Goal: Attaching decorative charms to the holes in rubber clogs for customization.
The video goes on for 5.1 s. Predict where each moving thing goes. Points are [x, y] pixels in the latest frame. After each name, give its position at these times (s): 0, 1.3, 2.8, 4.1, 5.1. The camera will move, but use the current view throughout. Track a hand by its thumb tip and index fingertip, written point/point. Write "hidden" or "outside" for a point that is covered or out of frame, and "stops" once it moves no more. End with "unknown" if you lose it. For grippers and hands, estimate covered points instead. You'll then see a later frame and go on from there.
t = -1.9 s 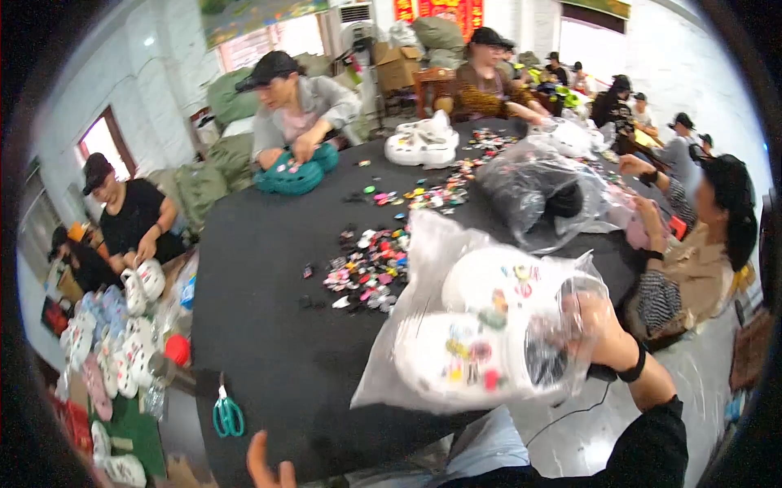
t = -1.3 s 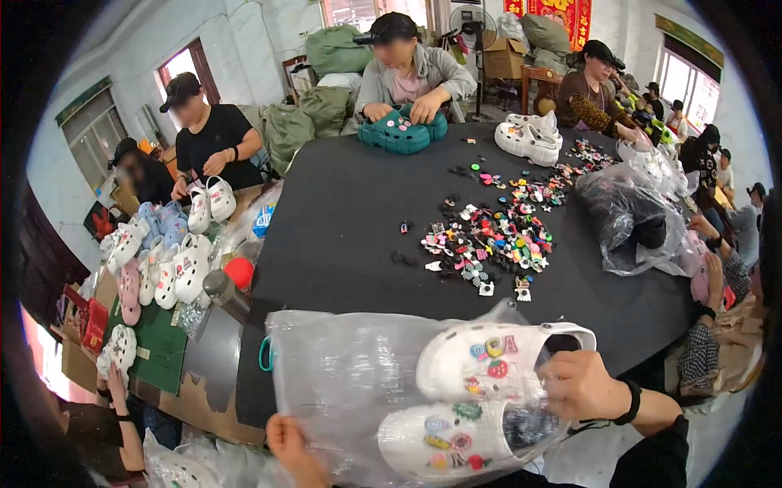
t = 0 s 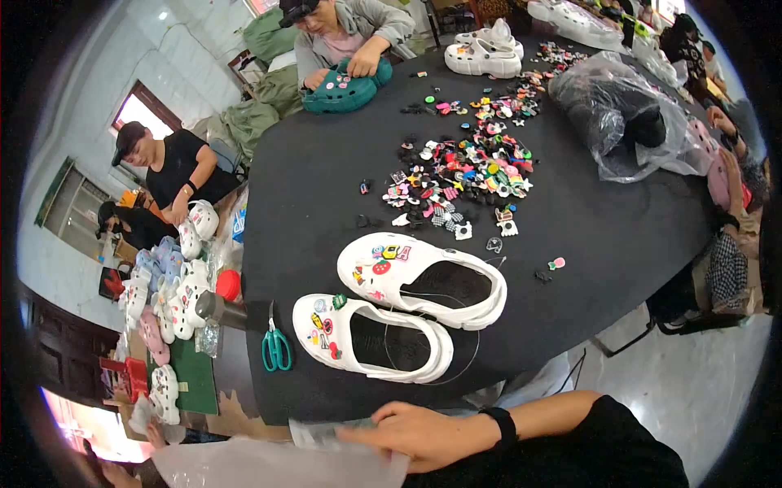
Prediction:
white clog with strawberry charm: [422, 279] [422, 279] [409, 296] [407, 328] [411, 303]
white clog with green charm: [370, 338] [370, 338] [356, 342] [332, 347] [337, 345]
clear plastic bag: [287, 464] [364, 436] [536, 307] [448, 301] [448, 333]
left hand: [338, 427]/[334, 410] [378, 432]/[342, 420] [421, 388]/[411, 364] [407, 407]/[409, 396] [425, 424]/[414, 419]
right hand: [392, 470]/[360, 450] [445, 452]/[431, 441] [540, 305]/[522, 300] [471, 310]/[465, 294] [429, 365]/[425, 353]

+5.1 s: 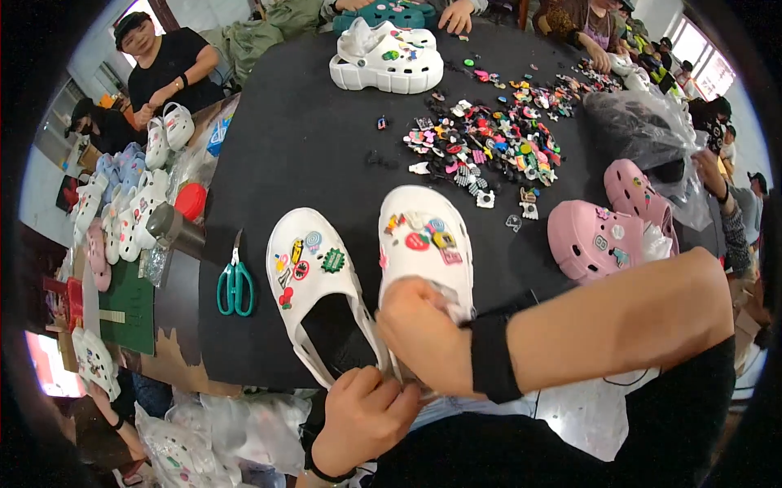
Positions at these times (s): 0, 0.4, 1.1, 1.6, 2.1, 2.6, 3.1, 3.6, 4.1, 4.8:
white clog with strawberry charm: [425, 262] [425, 267] [430, 285] stops
clear plastic bag: [455, 305] [426, 335] [442, 314] stops
teal-handled scissors: [235, 279] [235, 279] [235, 279] [235, 279] [235, 279] [237, 285] [254, 361] [398, 441] [474, 419] [492, 433]
thin clear plastic string: hidden hidden hidden [346, 374] [367, 435] [346, 355] [346, 360] [347, 364] [348, 356] [341, 353]
left hand: [414, 404]/[406, 398] [413, 401]/[410, 386] [398, 391]/[406, 367] [319, 406]/[301, 391] outside [242, 312]/[222, 293] [259, 390]/[230, 357] [384, 479]/[394, 446] [349, 451]/[347, 439] [322, 353]/[322, 350]
right hand: [426, 337]/[425, 323] [452, 349]/[416, 309] [445, 350]/[405, 309] [473, 380]/[482, 363] [449, 432]/[428, 428] [446, 446]/[432, 447] [417, 456]/[404, 452] [422, 468]/[379, 433] [488, 432]/[456, 417] [493, 443]/[457, 420]

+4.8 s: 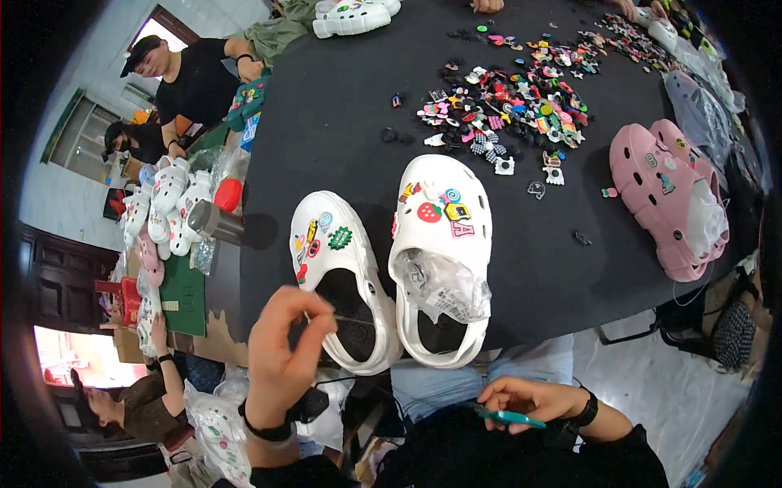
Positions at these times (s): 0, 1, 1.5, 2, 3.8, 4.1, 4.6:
teal-handled scissors: [507, 417] [474, 426] [544, 393] [569, 383] [513, 404] [514, 402] [489, 406]
thin clear plastic string: [352, 323] [336, 412] hidden hidden [393, 308] hidden hidden
left hand: [327, 322]/[326, 319] [363, 471]/[356, 464] [356, 435]/[350, 423] [442, 384]/[436, 355] [319, 359]/[319, 353] [362, 327]/[360, 310] [372, 379]/[369, 370]
right hand: [509, 428]/[475, 399] [475, 440]/[446, 430] [542, 413]/[515, 392] [569, 403]/[539, 379] [503, 426]/[489, 386] [505, 426]/[489, 387] [485, 426]/[462, 396]

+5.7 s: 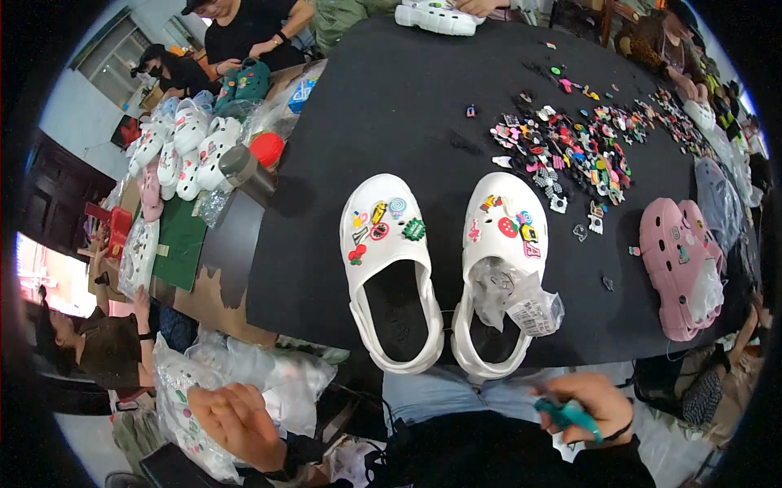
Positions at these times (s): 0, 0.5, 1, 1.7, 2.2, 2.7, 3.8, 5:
white clog with strawberry charm: [501, 271] [501, 271] [501, 271] [501, 271] [501, 271] [490, 271] [442, 325] [413, 298]
white clog with green charm: [391, 272] [391, 272] [391, 272] [391, 272] [386, 267] [408, 238] [486, 255] [492, 279]
teal-handled scissors: [565, 415] [337, 278] [318, 228] [304, 237] stops
left hand: [213, 394]/[218, 399] [327, 416]/[328, 418] [366, 485]/[370, 487] [319, 406]/[315, 394] [428, 337]/[408, 282] [428, 300]/[423, 244] [350, 252]/[347, 199] [396, 353]/[364, 307]
right hand: [551, 445]/[533, 391] [354, 303]/[327, 246] [315, 231]/[308, 204] [303, 271]/[290, 248] [628, 348]/[616, 322] [498, 393]/[512, 329] [527, 350]/[555, 287] [501, 387]/[545, 319]

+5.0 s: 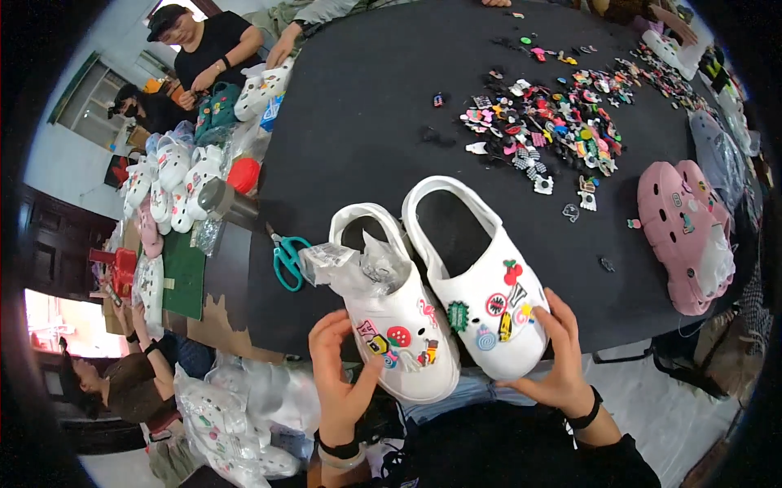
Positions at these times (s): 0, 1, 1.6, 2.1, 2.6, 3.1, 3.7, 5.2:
pink letter charm: [365, 329] hidden [361, 333] [444, 411] hidden hidden hidden hidden
yellow and black charm: [378, 345] [378, 345] [378, 345] [378, 345] [369, 341] [334, 321] hidden hidden
left hand: [384, 364]/[347, 323] [361, 327]/[359, 332] [347, 323]/[354, 334] [416, 410]/[412, 404] [378, 350]/[352, 354] [323, 320]/[337, 329] [401, 379]/[373, 363] [406, 367]/[387, 363]
right hand: [499, 384]/[536, 312] [497, 391]/[525, 311] [429, 409]/[407, 375] [459, 416]/[446, 390] [538, 325]/[546, 279] [474, 379]/[468, 351] [557, 298]/[577, 251] [474, 377]/[477, 350]

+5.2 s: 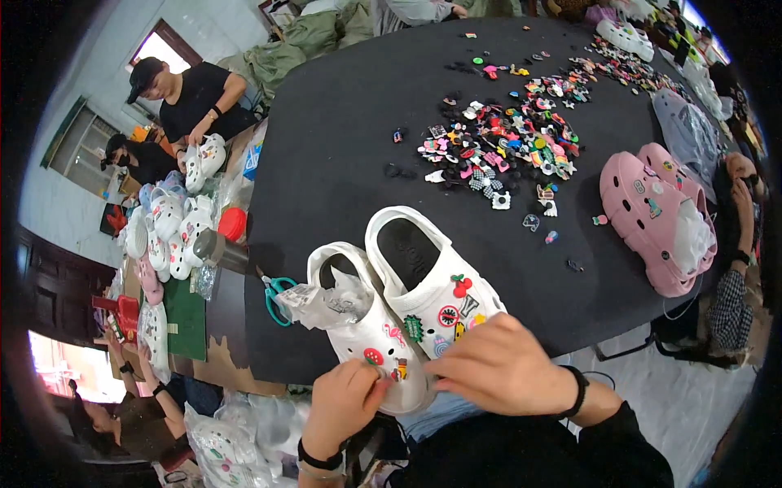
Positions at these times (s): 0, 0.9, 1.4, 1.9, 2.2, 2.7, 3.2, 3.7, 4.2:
white clog with strawberry charm: [370, 329] [376, 348] [378, 350] [378, 353] [380, 352] [381, 348] [380, 352] [389, 350] [374, 365]
orange and yellow charm: [400, 370] [406, 397] [410, 410] [427, 403] hidden hidden hidden hidden hidden
left hand: [391, 384]/[373, 381] [382, 406]/[372, 404] [393, 417]/[382, 417] [379, 410]/[371, 411] [382, 407]/[374, 408] [359, 388]/[365, 389] [407, 419]/[392, 411] [386, 360]/[364, 338] [380, 386]/[363, 380]
right hand: [447, 386]/[443, 360] [404, 408]/[425, 401] [402, 426]/[426, 410] [422, 406]/[433, 412] [539, 234]/[486, 249] [418, 435]/[416, 408] [457, 381]/[452, 364] [415, 412]/[418, 382] [392, 414]/[412, 391]

